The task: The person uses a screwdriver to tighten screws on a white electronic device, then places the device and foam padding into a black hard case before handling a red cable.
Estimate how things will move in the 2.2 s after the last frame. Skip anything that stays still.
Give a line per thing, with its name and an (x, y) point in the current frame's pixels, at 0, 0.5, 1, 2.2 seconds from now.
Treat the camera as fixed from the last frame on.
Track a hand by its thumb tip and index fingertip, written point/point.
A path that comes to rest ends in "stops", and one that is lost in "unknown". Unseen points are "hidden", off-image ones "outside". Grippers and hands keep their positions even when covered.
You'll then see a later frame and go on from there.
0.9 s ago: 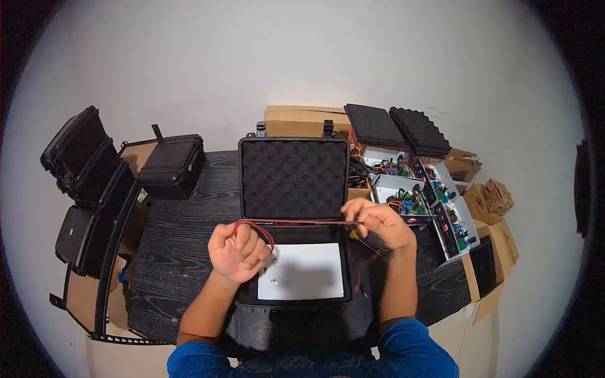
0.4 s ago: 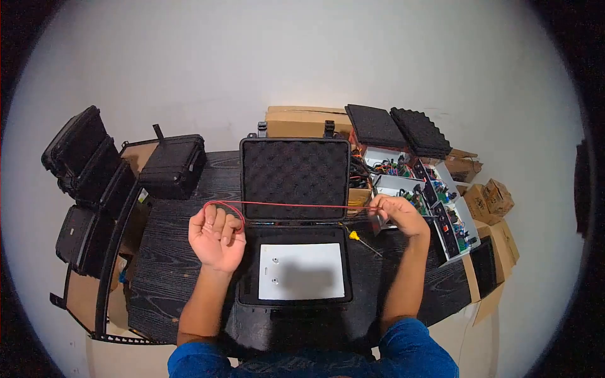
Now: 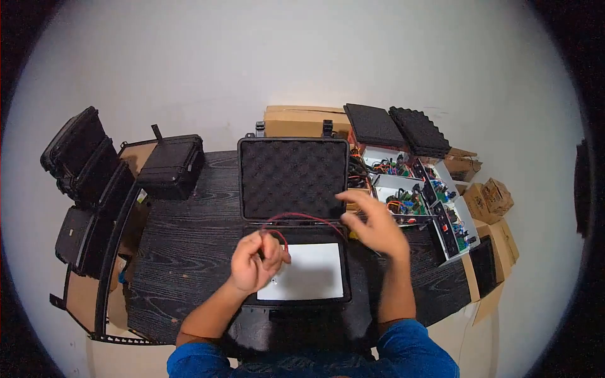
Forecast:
red and black cable: (282, 221) (264, 226) (295, 238) (266, 224)
left hand: (254, 234)/(265, 258) (244, 222)/(263, 230) (294, 240)/(296, 242) (239, 225)/(250, 244)
right hand: (346, 216)/(341, 196) (290, 249)/(286, 246) (303, 245)/(303, 248) (300, 235)/(295, 222)

